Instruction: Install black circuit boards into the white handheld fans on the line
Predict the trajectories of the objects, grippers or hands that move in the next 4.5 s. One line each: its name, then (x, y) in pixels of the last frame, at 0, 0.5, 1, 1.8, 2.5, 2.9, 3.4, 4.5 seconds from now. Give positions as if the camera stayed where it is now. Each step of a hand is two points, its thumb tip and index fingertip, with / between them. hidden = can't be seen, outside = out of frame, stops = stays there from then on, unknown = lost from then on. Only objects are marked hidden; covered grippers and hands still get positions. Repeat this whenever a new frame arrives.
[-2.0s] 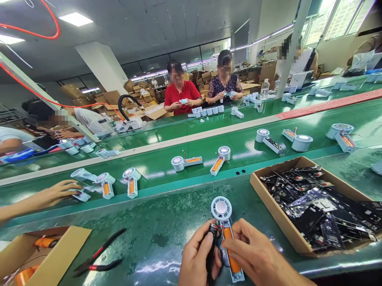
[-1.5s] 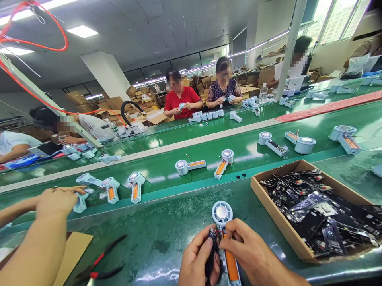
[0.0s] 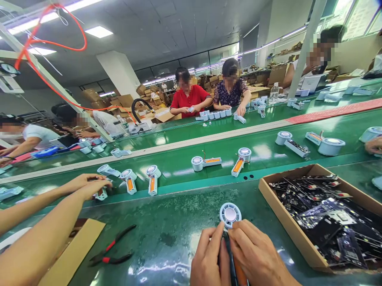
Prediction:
white handheld fan: (233, 237) (234, 237) (233, 238) (239, 239) (242, 240) (242, 240) (242, 241) (238, 237)
black circuit board: (224, 250) (222, 251) (226, 252) (252, 219) (260, 240) (260, 240) (257, 242) (254, 252)
left hand: (221, 243)/(226, 223) (219, 242)/(226, 224) (219, 250)/(229, 224) (237, 236)/(231, 208) (236, 229)/(228, 208) (236, 228)/(228, 209) (237, 233)/(228, 205) (231, 233)/(225, 208)
right hand: (233, 236)/(231, 251) (231, 233)/(229, 245) (232, 230)/(234, 246) (251, 221)/(255, 214) (273, 254)/(246, 234) (261, 247)/(250, 240) (270, 254)/(250, 244) (254, 253)/(243, 235)

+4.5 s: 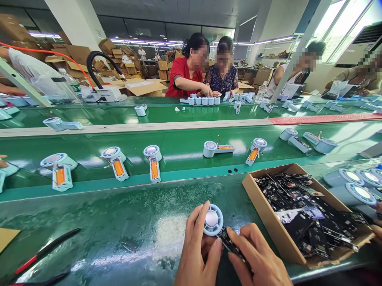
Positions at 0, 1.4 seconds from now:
right hand: (235, 251)/(225, 233) (245, 282)/(232, 268)

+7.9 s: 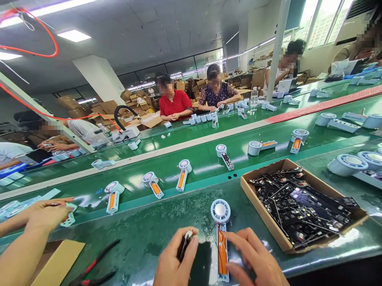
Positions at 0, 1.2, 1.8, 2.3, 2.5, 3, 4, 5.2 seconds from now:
white handheld fan: (222, 234) (221, 227) (221, 229) (221, 229) (221, 230) (223, 232) stops
black circuit board: (184, 248) (199, 239) (204, 249) (208, 254) (210, 255) (206, 250) stops
left hand: (199, 233)/(200, 231) (209, 223)/(205, 243) (209, 239)/(213, 238) (207, 245)/(212, 235) (208, 246)/(212, 235) (210, 240)/(213, 230) (209, 242)/(211, 225) (209, 240)/(210, 225)
right hand: (230, 265)/(223, 239) (219, 233)/(211, 241) (216, 235)/(212, 244) (218, 236)/(211, 242) (218, 236)/(211, 242) (223, 235)/(213, 240) (216, 232)/(212, 244) (235, 228)/(223, 231)

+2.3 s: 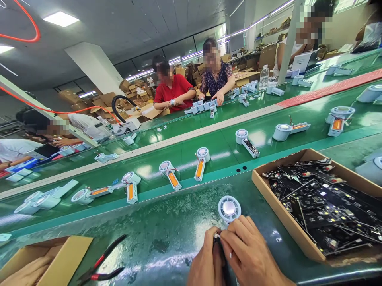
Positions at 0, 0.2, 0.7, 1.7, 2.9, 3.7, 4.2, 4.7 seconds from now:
black circuit board: (217, 254) (220, 255) (216, 250) (215, 250) (215, 252) (213, 249) (212, 247) (216, 245)
left hand: (216, 245)/(221, 233) (217, 246)/(221, 232) (219, 241)/(221, 227) (219, 247)/(220, 223) (219, 243)/(219, 223) unknown
right hand: (229, 238)/(221, 245) (229, 238)/(222, 245) (235, 238)/(224, 243) (226, 234)/(223, 247) (250, 232)/(235, 234) (232, 241)/(225, 239) (228, 237)/(225, 246) (233, 235)/(226, 239)

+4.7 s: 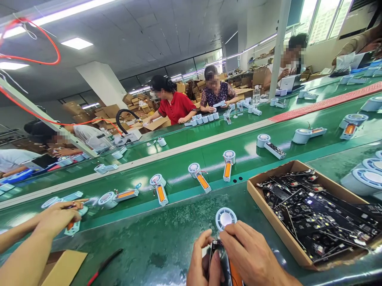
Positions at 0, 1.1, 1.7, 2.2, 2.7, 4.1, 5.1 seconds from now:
black circuit board: (214, 256) (220, 257) (223, 258) (219, 234) (252, 224) (247, 253) (251, 262)
left hand: (213, 249)/(211, 233) (212, 257)/(218, 234) (214, 260)/(223, 233) (217, 245)/(208, 213) (234, 244)/(228, 212) (225, 237)/(221, 211) (232, 242)/(222, 211)
right hand: (229, 242)/(223, 247) (230, 249)/(221, 256) (230, 245)/(223, 253) (226, 236)/(208, 233) (246, 226)/(255, 223) (245, 252)/(238, 237) (264, 270)/(248, 251)

